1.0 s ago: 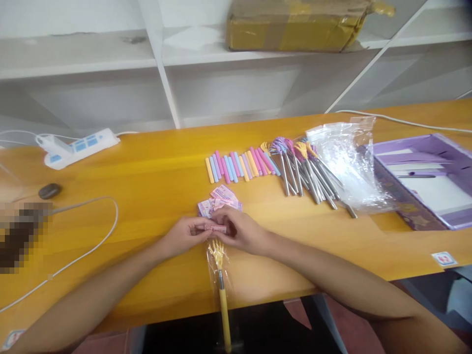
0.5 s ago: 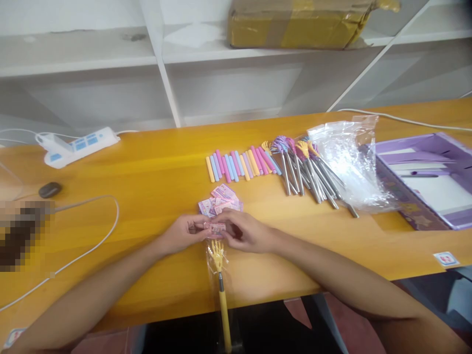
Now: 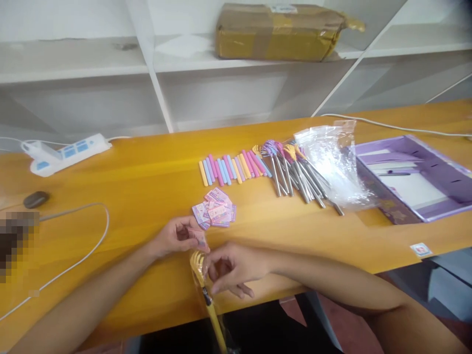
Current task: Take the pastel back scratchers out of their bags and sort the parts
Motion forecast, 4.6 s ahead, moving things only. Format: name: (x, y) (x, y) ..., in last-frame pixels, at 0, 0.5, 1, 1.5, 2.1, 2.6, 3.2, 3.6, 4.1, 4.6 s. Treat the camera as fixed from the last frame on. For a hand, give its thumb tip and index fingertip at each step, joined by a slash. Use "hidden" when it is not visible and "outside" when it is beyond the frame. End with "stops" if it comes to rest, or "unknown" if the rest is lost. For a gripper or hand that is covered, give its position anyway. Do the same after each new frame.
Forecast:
bagged yellow back scratcher with pink label: (206, 293) (209, 288) (437, 81) (443, 149) (393, 179) hidden hidden hidden hidden hidden
yellow scratcher claw with metal shaft: (299, 173) (299, 173) (299, 173) (299, 173) (299, 173) (299, 173) (304, 172) (240, 167) (197, 175) (199, 230)
yellow handle sleeve: (203, 173) (203, 173) (203, 173) (203, 173) (203, 173) (203, 173) (203, 173) (203, 173) (196, 172) (192, 217)
left hand: (199, 243)/(195, 238) (187, 241)/(194, 231) (185, 223)/(200, 231) (188, 222)/(201, 235) (191, 223)/(202, 236) (193, 225)/(202, 237) (193, 226)/(201, 238) (194, 227)/(201, 238) (194, 229)/(201, 239) (195, 223)/(204, 223)
right hand: (215, 296)/(211, 279) (211, 313)/(212, 297) (387, 115)/(383, 104) (436, 153)/(424, 154) (388, 168)/(382, 173) unknown

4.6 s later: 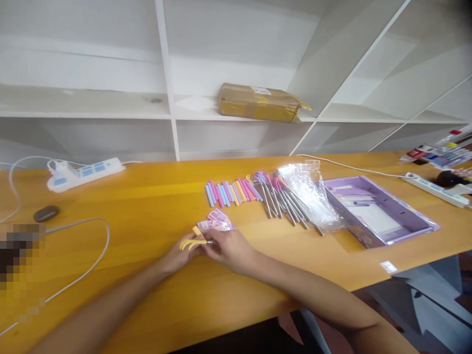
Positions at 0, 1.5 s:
yellow scratcher claw with metal shaft: (208, 242) (245, 217)
yellow handle sleeve: (198, 233) (208, 242)
right hand: (205, 245)/(207, 241) (244, 214)/(239, 220)

